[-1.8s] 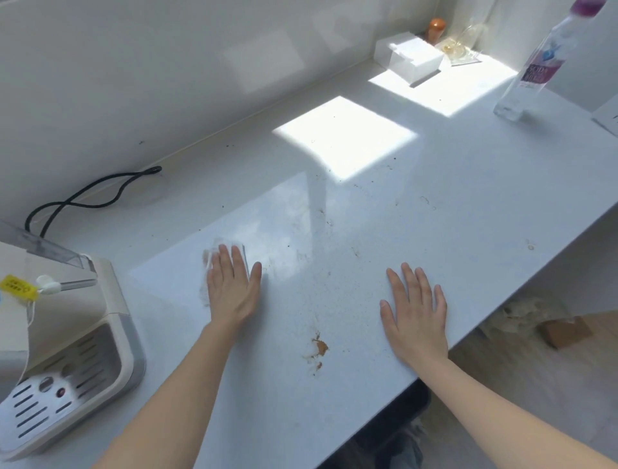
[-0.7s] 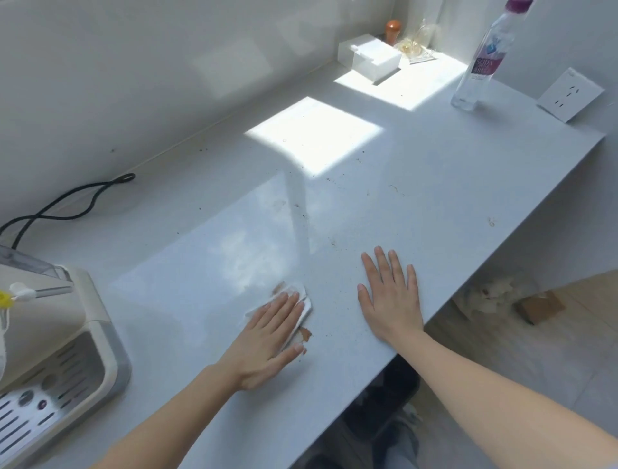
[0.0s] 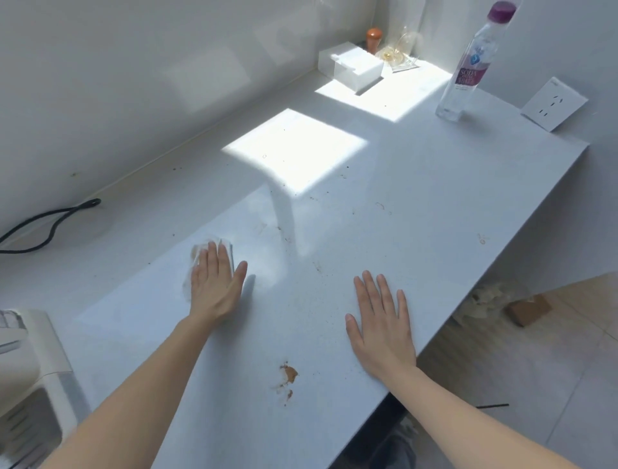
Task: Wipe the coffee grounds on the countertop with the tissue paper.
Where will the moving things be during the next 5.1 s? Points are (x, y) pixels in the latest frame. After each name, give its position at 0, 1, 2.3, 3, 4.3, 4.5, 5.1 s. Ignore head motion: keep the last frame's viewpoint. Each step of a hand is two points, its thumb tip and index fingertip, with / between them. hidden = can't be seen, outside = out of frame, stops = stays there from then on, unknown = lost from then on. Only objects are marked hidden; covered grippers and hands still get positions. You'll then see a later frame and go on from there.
white folded tissue: (210, 268) (305, 281) (283, 384) outside (220, 389) (280, 391) (297, 396)
left hand: (240, 264)/(218, 243) (313, 330)/(331, 283) (325, 440)/(312, 376) outside/(193, 443) (265, 416)/(230, 366) (332, 436)/(298, 376) (347, 438)/(317, 379)

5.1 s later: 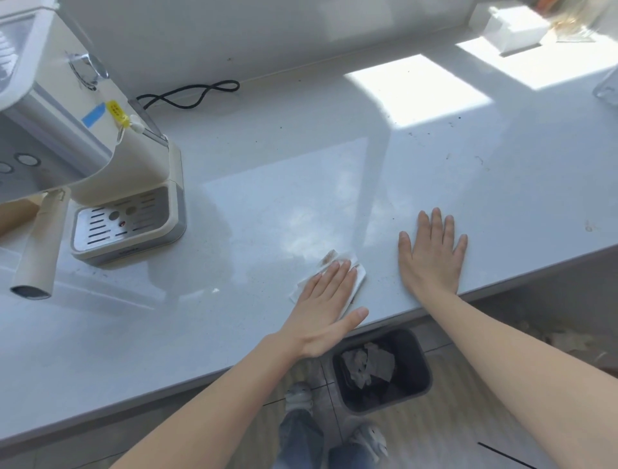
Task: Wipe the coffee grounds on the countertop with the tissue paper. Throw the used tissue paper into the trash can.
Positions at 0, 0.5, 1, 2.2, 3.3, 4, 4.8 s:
gray plastic trash can: (380, 368) (380, 368) (380, 368) (380, 368) (406, 383) (445, 387) (437, 404)
left hand: (364, 309)/(355, 266) (363, 304)/(359, 266) (330, 264)/(347, 257) (359, 390)/(358, 396) (359, 392)/(357, 389) (377, 408)/(364, 408) (344, 292)/(343, 266)
right hand: (407, 233)/(427, 213) (407, 243)/(421, 219) (406, 243)/(420, 218) (421, 403)/(417, 396) (414, 427)/(425, 428) (483, 455)/(482, 459) outside

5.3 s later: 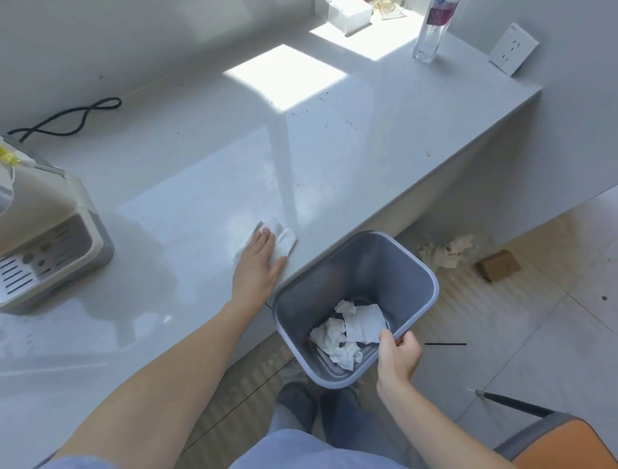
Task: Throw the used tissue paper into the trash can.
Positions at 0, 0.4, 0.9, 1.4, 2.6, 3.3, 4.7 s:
white folded tissue: (267, 247) (288, 256) (321, 287) (241, 231) (237, 226) (331, 237) (337, 329)
gray plastic trash can: (355, 308) (340, 310) (337, 311) (335, 311) (336, 311) (340, 312) (341, 324)
left hand: (281, 254)/(271, 231) (292, 261)/(293, 242) (322, 289)/(328, 293) (234, 238)/(238, 228) (235, 227)/(238, 214) (323, 233)/(332, 226) (353, 308)/(353, 281)
right hand: (384, 339)/(390, 344) (371, 332)/(381, 337) (371, 329)/(379, 336) (371, 330)/(382, 335) (372, 329)/(379, 334) (376, 330)/(377, 335) (377, 350)/(381, 346)

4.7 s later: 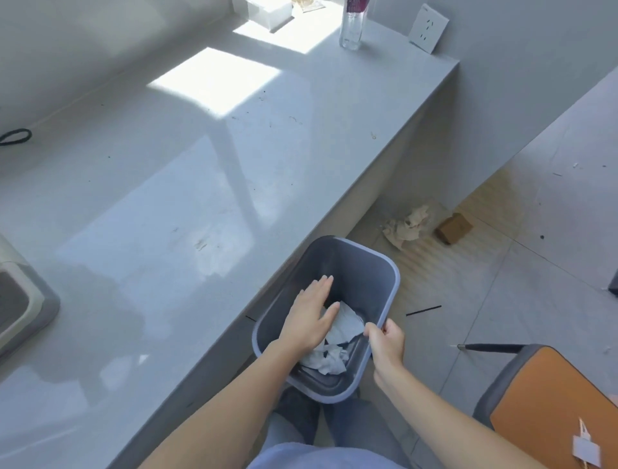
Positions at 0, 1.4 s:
left hand: (335, 300)/(330, 273) (318, 308)/(313, 295)
right hand: (366, 334)/(370, 330) (346, 341)/(348, 332)

